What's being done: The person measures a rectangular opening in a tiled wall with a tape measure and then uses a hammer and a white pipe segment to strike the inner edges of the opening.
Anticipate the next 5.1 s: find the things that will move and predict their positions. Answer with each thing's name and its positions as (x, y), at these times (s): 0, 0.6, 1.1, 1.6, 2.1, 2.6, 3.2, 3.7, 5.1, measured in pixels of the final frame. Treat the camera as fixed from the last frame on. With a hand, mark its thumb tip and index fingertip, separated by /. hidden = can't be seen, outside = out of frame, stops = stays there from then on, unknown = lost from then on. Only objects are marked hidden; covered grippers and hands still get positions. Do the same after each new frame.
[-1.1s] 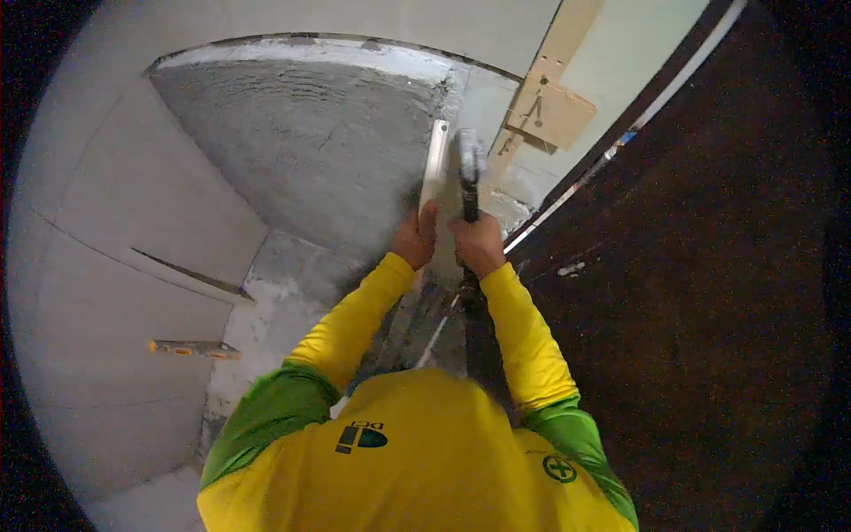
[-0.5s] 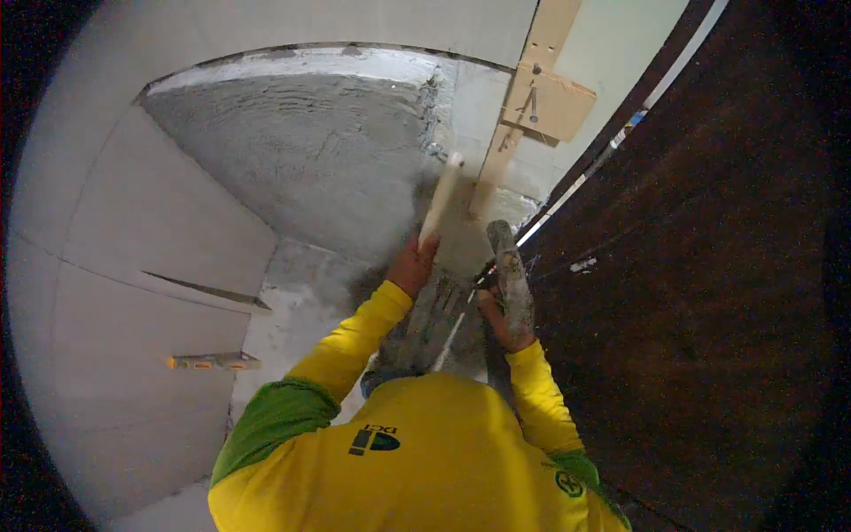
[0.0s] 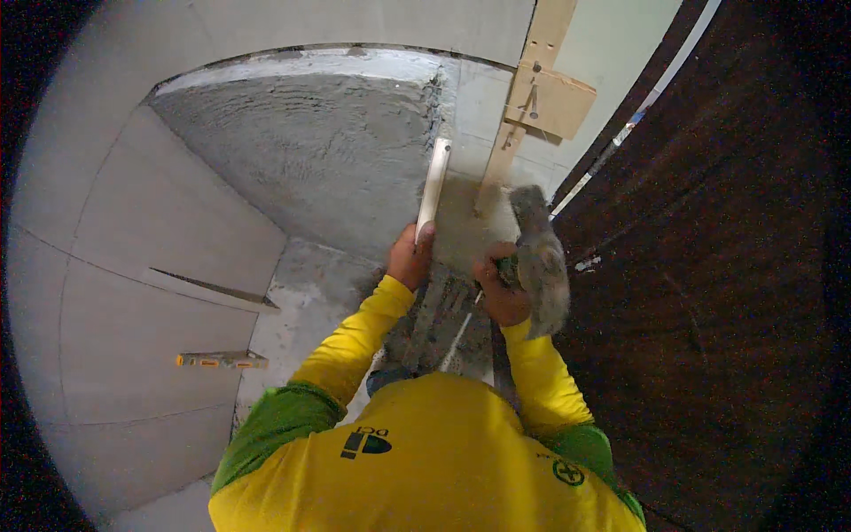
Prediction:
white pipe segment: (428, 210) (434, 203) (428, 206) (426, 211) (422, 208) (412, 208) (420, 203) (430, 200) (445, 201)
metal hammer with black handle: (529, 266) (471, 202) (505, 252) (518, 284) (488, 257) (449, 225) (466, 271) (473, 219) (523, 241)
left hand: (429, 226)/(427, 234) (435, 228)/(435, 237) (427, 223)/(425, 230) (429, 225)/(422, 229) (422, 220)/(419, 224) (420, 221)/(417, 227) (418, 215)/(420, 228) (427, 209)/(434, 226) (443, 209)/(456, 230)
right hand: (478, 262)/(480, 245) (460, 227)/(465, 225) (473, 270)/(481, 263) (476, 261)/(488, 266) (460, 243)/(463, 241) (445, 248)/(450, 239) (442, 248)/(449, 239) (457, 233)/(462, 228) (505, 249)/(497, 237)

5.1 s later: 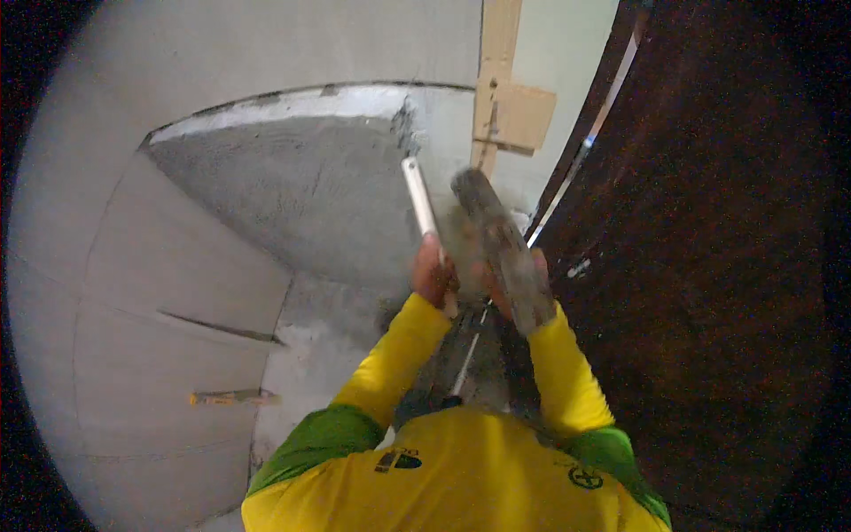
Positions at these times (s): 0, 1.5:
white pipe segment: (428, 229) (351, 360)
metal hammer with black handle: (503, 255) (431, 234)
left hand: (427, 237)/(443, 255) (346, 379)/(341, 386)
right hand: (485, 267)/(478, 256) (411, 257)/(425, 267)

